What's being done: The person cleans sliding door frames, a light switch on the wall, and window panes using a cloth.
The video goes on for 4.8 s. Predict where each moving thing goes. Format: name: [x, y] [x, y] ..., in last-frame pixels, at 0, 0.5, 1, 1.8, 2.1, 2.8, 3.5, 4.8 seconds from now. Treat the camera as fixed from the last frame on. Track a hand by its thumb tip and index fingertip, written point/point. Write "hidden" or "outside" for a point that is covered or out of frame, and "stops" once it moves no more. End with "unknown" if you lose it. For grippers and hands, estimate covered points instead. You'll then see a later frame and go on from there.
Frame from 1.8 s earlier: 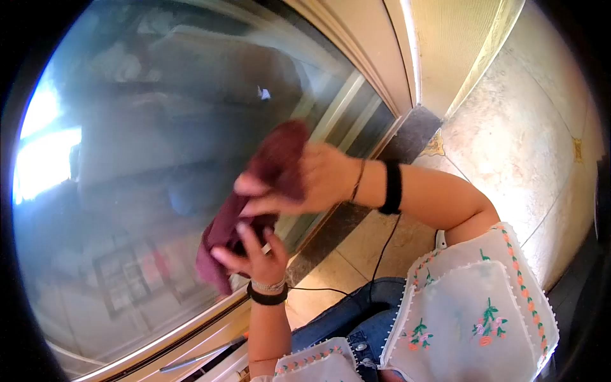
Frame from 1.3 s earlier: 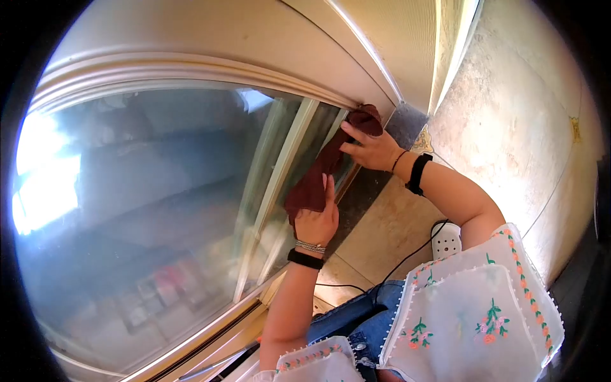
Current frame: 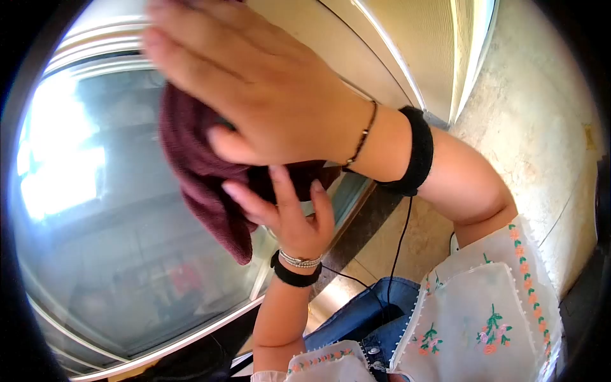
maroon cleaning cloth: [205, 162] [345, 164] [310, 224] [290, 231] [324, 192] [197, 297] [291, 260] [340, 192]
left hand: [316, 185]/[283, 158] [353, 200]/[353, 180] [317, 232]/[310, 213] [295, 230]/[285, 219] [315, 206]/[308, 193] [199, 288]/[184, 283] [297, 258]/[291, 250] [336, 187]/[331, 164]
right hand: [236, 117]/[193, 36] [361, 135]/[359, 96] [337, 210]/[315, 209] [324, 211]/[300, 193] [350, 172]/[332, 149] [194, 310]/[169, 295] [304, 264]/[288, 263] [331, 207]/[321, 196]

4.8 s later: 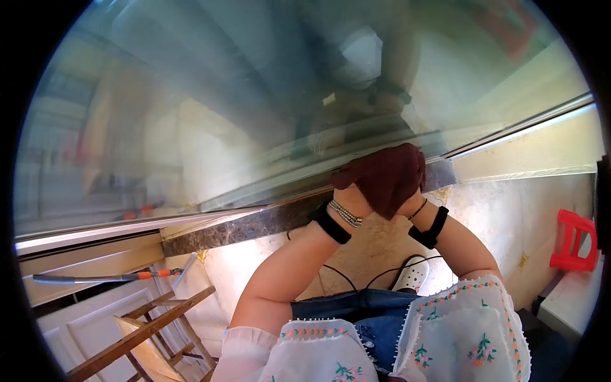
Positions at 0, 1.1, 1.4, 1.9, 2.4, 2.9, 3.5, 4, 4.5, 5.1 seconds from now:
maroon cleaning cloth: [387, 178] [303, 190] [362, 181] [284, 203] [317, 192] [336, 189] [343, 183] [313, 192] [239, 206] [238, 216]
left hand: [401, 174]/[401, 149] [321, 191]/[313, 170] [382, 180]/[377, 158] [297, 204]/[295, 182] [348, 197]/[352, 174] [363, 198]/[370, 176] [370, 188]/[378, 169] [334, 200]/[340, 179] [234, 216]/[236, 194] [234, 220]/[238, 208]
right hand: [362, 184]/[344, 164] [321, 218]/[308, 183] [340, 198]/[328, 168] [292, 237]/[273, 195] [316, 226]/[301, 185] [324, 213]/[308, 182] [325, 213]/[309, 187] [295, 203]/[283, 179] [248, 215]/[233, 193] [246, 228]/[231, 207]

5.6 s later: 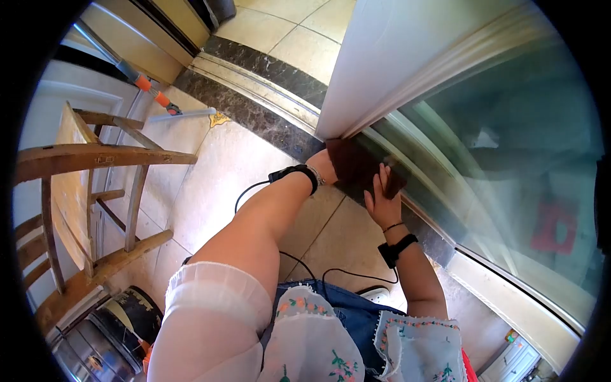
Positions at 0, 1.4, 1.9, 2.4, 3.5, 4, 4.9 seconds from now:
maroon cleaning cloth: [361, 165] [347, 155] [415, 187] [410, 175] [456, 244] [436, 223] [412, 206]
left hand: [354, 166]/[361, 159] [354, 168]/[365, 146] [424, 204]/[436, 187] [416, 168]/[424, 166] [439, 243]/[453, 244] [440, 243]/[449, 243] [410, 216]/[421, 214]
right hand: [367, 191]/[375, 172] [359, 174]/[365, 154] [416, 208]/[430, 197] [416, 204]/[423, 188] [458, 259]/[474, 257] [427, 223]/[425, 219] [409, 220]/[414, 215]

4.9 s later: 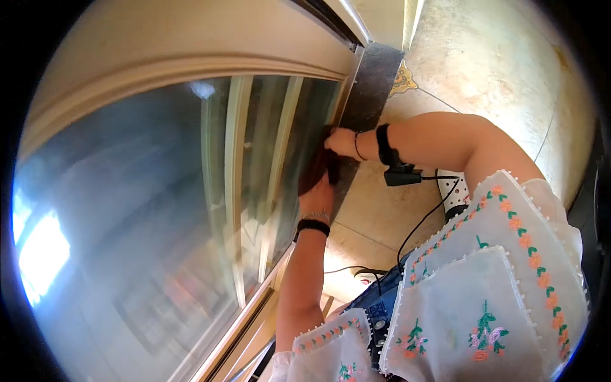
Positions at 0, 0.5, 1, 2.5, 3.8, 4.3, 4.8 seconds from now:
maroon cleaning cloth: [320, 162] [310, 129] [284, 208] [275, 219] [300, 207] [307, 127] [312, 127]
left hand: [327, 171]/[323, 153] [327, 149]/[316, 124] [307, 213]/[287, 195] [305, 213]/[287, 206] [317, 215]/[307, 197] [324, 149]/[309, 128] [329, 153]/[318, 132]
right hand: [345, 145]/[338, 136] [312, 102]/[313, 98] [293, 194]/[298, 185] [293, 215]/[291, 211] [306, 180]/[303, 176] [316, 97]/[318, 74] [321, 91]/[328, 64]

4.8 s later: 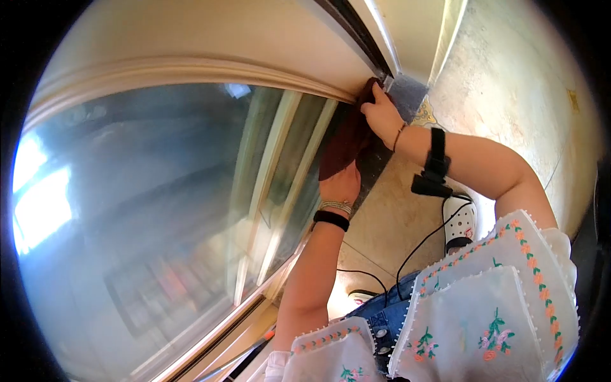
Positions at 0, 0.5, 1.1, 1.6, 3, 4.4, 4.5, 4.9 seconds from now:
maroon cleaning cloth: [347, 137] [333, 111] [315, 78] [341, 85] [303, 235] [255, 300] [253, 303] [264, 273]
left hand: [357, 164]/[351, 142] [346, 162]/[327, 136] [352, 150]/[327, 117] [363, 154]/[335, 123] [308, 250]/[302, 236] [252, 294]/[248, 288] [250, 297]/[245, 289] [266, 271]/[264, 261]
right hand: [366, 104]/[375, 79] [348, 91]/[357, 37] [316, 44]/outside [332, 47]/outside [313, 229]/[310, 225] [264, 295]/[255, 290] [260, 300]/[251, 293] [272, 281]/[264, 274]

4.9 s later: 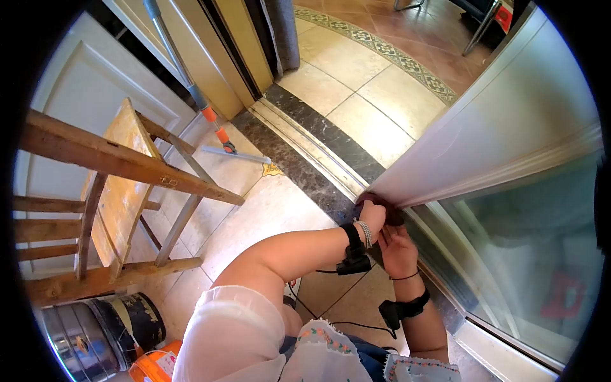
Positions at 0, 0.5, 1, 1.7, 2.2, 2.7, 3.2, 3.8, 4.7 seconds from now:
maroon cleaning cloth: [384, 208] [371, 213] [383, 214] [370, 220] [382, 219] [373, 220] [391, 245] [447, 270] [441, 316]
left hand: [383, 209]/[383, 199] [366, 202]/[374, 200] [386, 210]/[396, 198] [365, 204]/[372, 202] [397, 227]/[393, 214] [371, 207]/[366, 198] [418, 256]/[413, 245] [449, 264]/[448, 258] [439, 311]/[442, 297]
right hand: [393, 233]/[392, 215] [378, 230]/[380, 217] [391, 240]/[391, 221] [383, 234]/[384, 223] [404, 249]/[404, 231] [384, 241]/[384, 227] [420, 262]/[416, 248] [448, 282]/[444, 263] [446, 310]/[442, 292]

